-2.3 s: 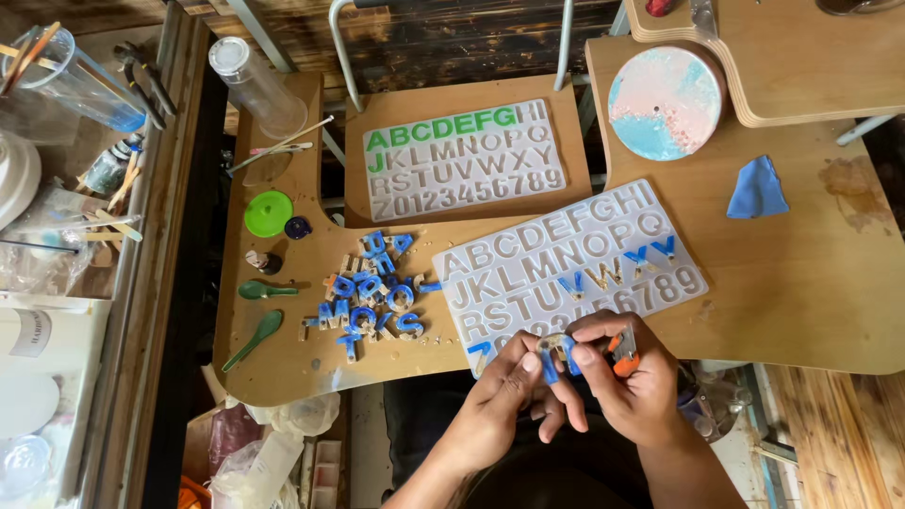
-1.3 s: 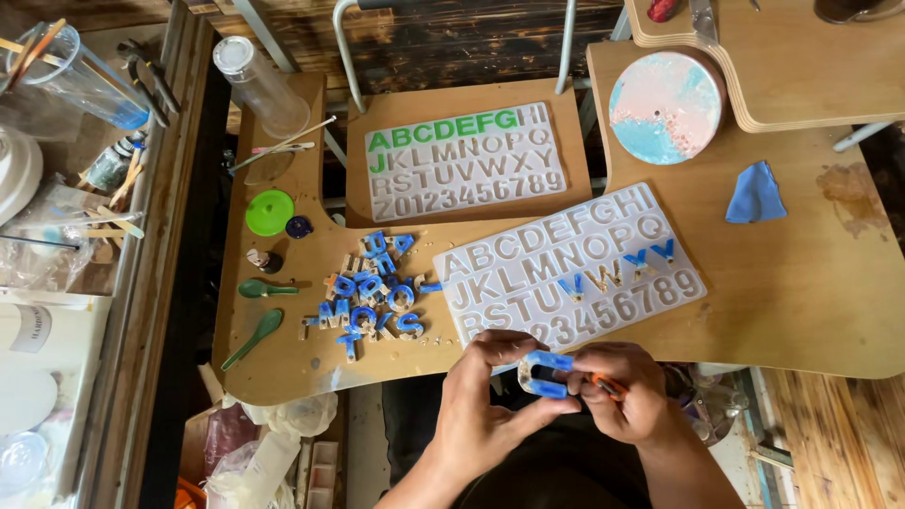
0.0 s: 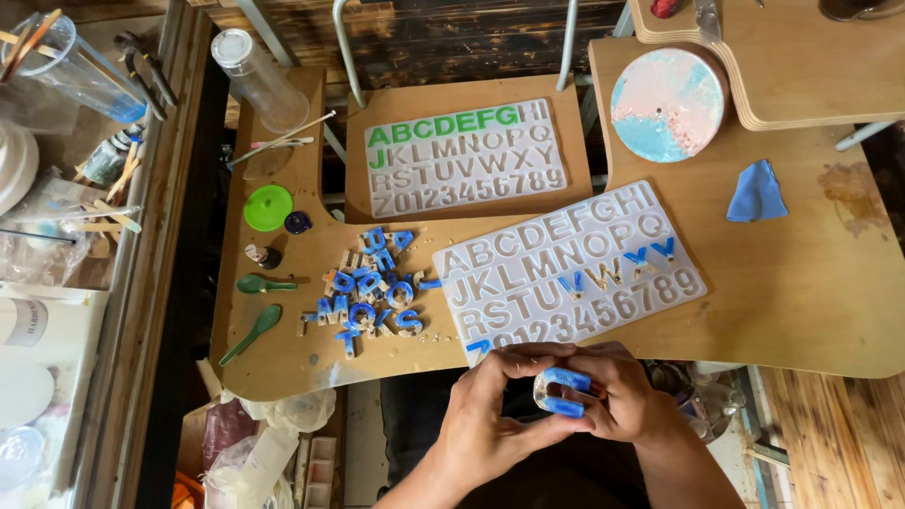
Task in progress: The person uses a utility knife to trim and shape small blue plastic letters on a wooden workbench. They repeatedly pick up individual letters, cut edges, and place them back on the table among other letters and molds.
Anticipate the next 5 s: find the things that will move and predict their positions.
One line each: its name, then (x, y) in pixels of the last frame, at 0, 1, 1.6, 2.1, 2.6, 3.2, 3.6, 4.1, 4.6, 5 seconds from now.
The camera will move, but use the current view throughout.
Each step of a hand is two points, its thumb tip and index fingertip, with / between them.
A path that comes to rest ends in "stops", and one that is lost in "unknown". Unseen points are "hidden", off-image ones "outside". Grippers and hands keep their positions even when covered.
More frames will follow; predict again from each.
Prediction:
blue and gold letter U: (560, 390) (558, 395) (555, 393) (556, 404) (561, 411) (564, 402) stops
left hand: (581, 431)/(542, 371) (581, 430)/(538, 376) (579, 428)/(534, 376) (580, 445)/(543, 383) (591, 455)/(554, 390) (590, 440)/(548, 377) (585, 441)/(540, 381) (586, 441)/(547, 383) stops
right hand: (578, 419)/(561, 359) (571, 411)/(570, 395) (569, 399)/(558, 376) (594, 423)/(572, 389) (589, 414)/(581, 394) (583, 415)/(577, 401) (582, 404)/(583, 396) (585, 417)/(578, 398) (577, 405)/(567, 391) (583, 402)/(579, 384)

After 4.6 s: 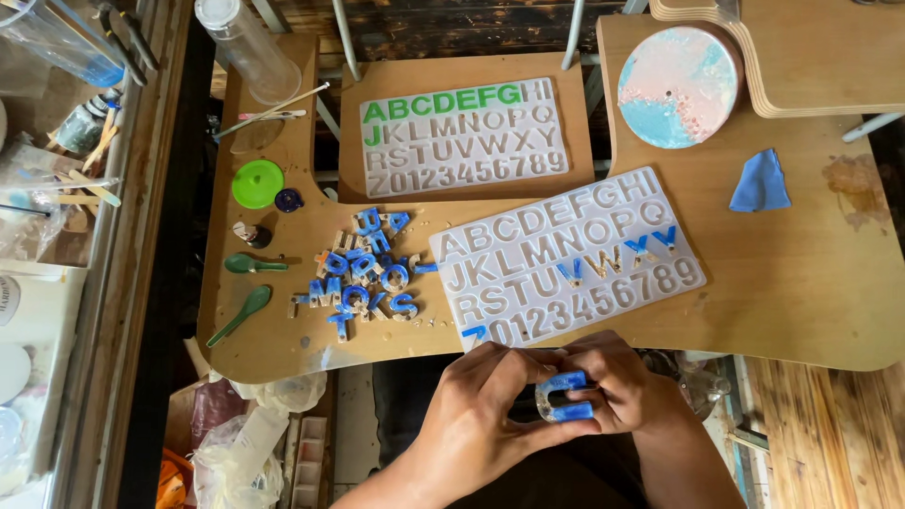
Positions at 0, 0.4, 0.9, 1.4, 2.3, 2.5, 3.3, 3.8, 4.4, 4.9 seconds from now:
blue and gold letter U: (563, 396) (566, 395) (568, 397) (565, 398) (558, 387) (558, 383) (563, 372) (559, 374) (557, 388) (571, 372)
orange utility knife: hidden hidden hidden (601, 384) (633, 392) (634, 389) (628, 387) (630, 378) (628, 369) (654, 365)
left hand: (589, 433)/(553, 377) (592, 436)/(551, 371) (598, 430)/(555, 378) (592, 439)/(552, 372) (580, 425)/(556, 361) (554, 387)/(554, 363) (547, 378)/(548, 373) (558, 389)/(546, 374) (537, 367)/(533, 383) (565, 397)/(565, 342)
right hand: (576, 396)/(566, 380) (581, 391)/(577, 373) (570, 399)/(571, 378) (567, 390)/(579, 387) (585, 389)/(596, 374) (582, 390)/(601, 382) (574, 380)/(586, 368) (581, 379)/(590, 370) (579, 372)/(574, 356) (601, 364)/(603, 351)

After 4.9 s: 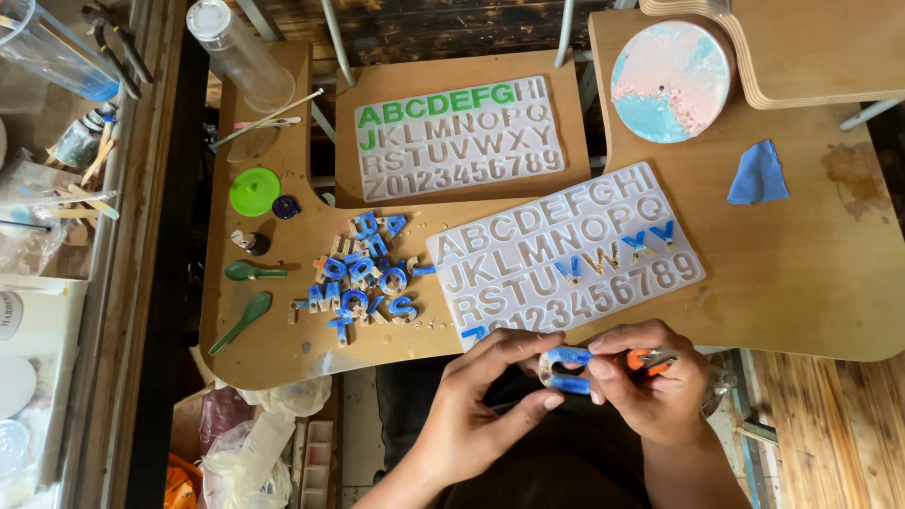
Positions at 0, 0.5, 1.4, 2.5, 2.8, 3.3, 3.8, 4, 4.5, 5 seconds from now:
blue and gold letter U: (566, 370) (573, 395) (591, 409) (586, 403) (572, 380) (567, 365) (550, 374) (541, 374) (550, 394) (550, 393)
orange utility knife: (649, 362) (625, 401) hidden hidden (627, 398) (634, 362) (624, 356) (609, 372) (654, 377) (673, 364)
left hand: (559, 396)/(558, 341) (563, 420)/(568, 365) (579, 437)/(589, 379) (576, 432)/(581, 379) (572, 416)/(560, 360) (550, 378)/(539, 353) (546, 401)/(543, 381) (540, 401)/(529, 370) (555, 414)/(557, 364) (553, 422)/(551, 369)
right hand: (596, 361)/(599, 349) (634, 417)/(585, 392) (622, 416)/(587, 399) (629, 442)/(579, 400) (586, 407)/(583, 376) (591, 366)/(587, 359) (586, 360)/(582, 350) (613, 390)/(584, 351) (592, 404)/(574, 360) (585, 391)/(580, 357)

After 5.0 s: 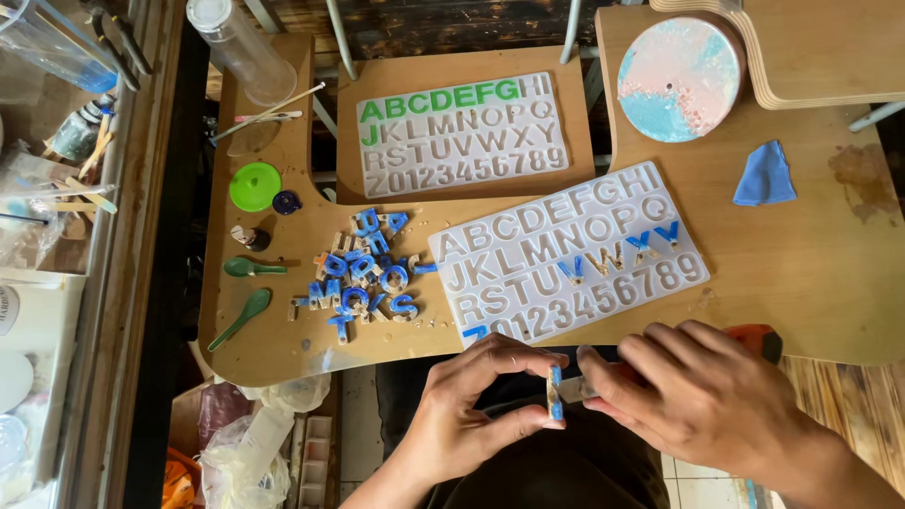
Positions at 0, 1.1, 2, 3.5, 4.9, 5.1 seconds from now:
blue and gold letter U: (554, 393) (536, 365) (543, 362) (551, 366) (563, 379) (561, 385)
orange utility knife: (679, 365) (625, 382) (608, 378) (617, 378) (613, 372) (607, 376)
left hand: (557, 423)/(555, 369) (523, 391)/(541, 337) (550, 368)/(546, 350) (528, 356)/(534, 333) (567, 411)/(570, 348) (567, 420)/(569, 355)
right hand: (588, 391)/(585, 356) (618, 394)/(596, 368) (561, 386)/(562, 335) (565, 392)/(573, 336) (612, 378)/(595, 359) (604, 381)/(590, 364)

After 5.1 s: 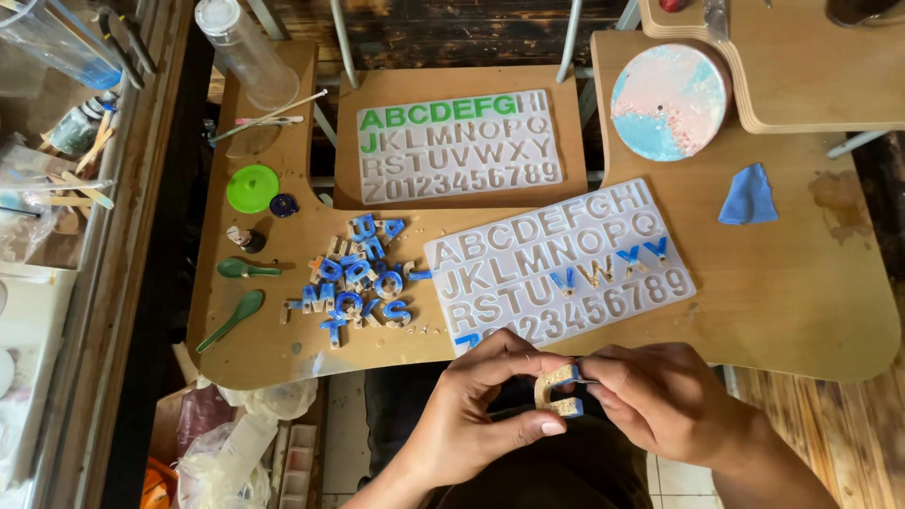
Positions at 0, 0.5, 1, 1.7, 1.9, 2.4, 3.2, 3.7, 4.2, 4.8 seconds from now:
blue and gold letter U: (557, 390) (562, 391) (567, 400) (565, 393) (538, 353) (542, 354) (564, 359) (544, 352) (543, 350) (560, 377)
orange utility knife: (601, 383) hidden hidden hidden hidden (638, 382) (622, 377) (589, 374) (592, 369) (608, 382)
left hand: (562, 424)/(565, 361) (566, 427)/(570, 359) (573, 440)/(574, 369) (566, 431)/(569, 363) (522, 364)/(543, 335) (516, 354)/(533, 357) (514, 365)/(522, 357) (525, 365)/(516, 362) (525, 367)/(519, 372) (544, 394)/(552, 342)
right hand: (598, 389)/(585, 372) (589, 385)/(579, 366) (578, 400)/(582, 385) (585, 395)/(576, 368) (603, 376)/(591, 365) (583, 379)/(610, 377) (554, 388)/(577, 328) (536, 371)/(559, 330) (545, 376)/(554, 328) (577, 408)/(562, 344)

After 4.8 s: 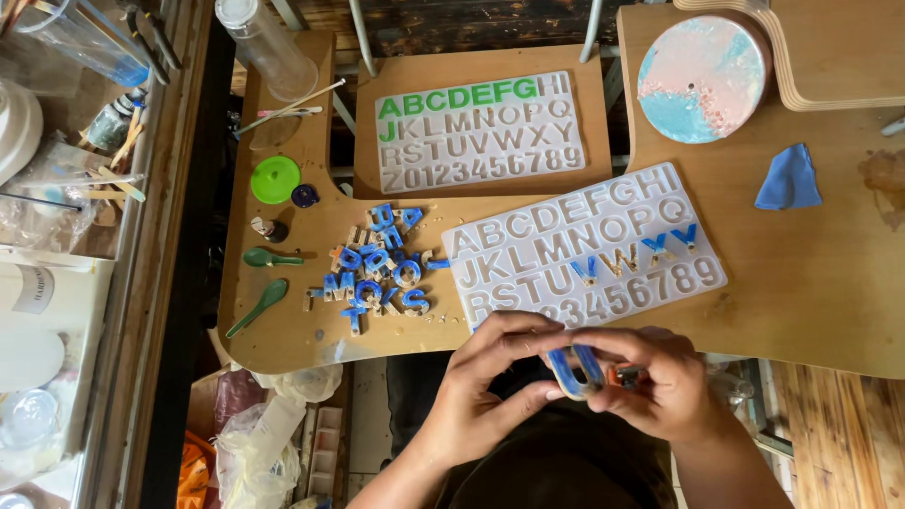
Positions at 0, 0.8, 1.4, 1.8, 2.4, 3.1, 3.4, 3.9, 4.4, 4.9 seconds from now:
blue and gold letter U: (575, 370) (569, 390) (559, 357) (573, 368) (565, 369) (567, 369) (581, 375) (583, 380) (550, 362) (348, 306)
orange utility knife: (626, 376) (634, 382) (604, 395) hidden hidden (629, 375) (641, 380) (644, 383) (607, 373) (811, 271)
left hand: (558, 388)/(567, 335) (570, 414)/(562, 399) (563, 388)/(554, 361) (584, 403)/(569, 372) (578, 399)/(565, 372) (582, 400)/(565, 371) (576, 406)/(574, 376) (562, 410)/(566, 383) (543, 362)/(541, 345) (338, 307)/(331, 301)
right hand: (593, 402)/(580, 336) (606, 378)/(584, 362) (603, 384)/(586, 387) (605, 392)/(601, 403) (604, 396)/(618, 401) (606, 387)/(602, 323) (596, 396)/(590, 345) (596, 401)/(599, 351) (561, 385)/(561, 342) (800, 269)/(820, 262)

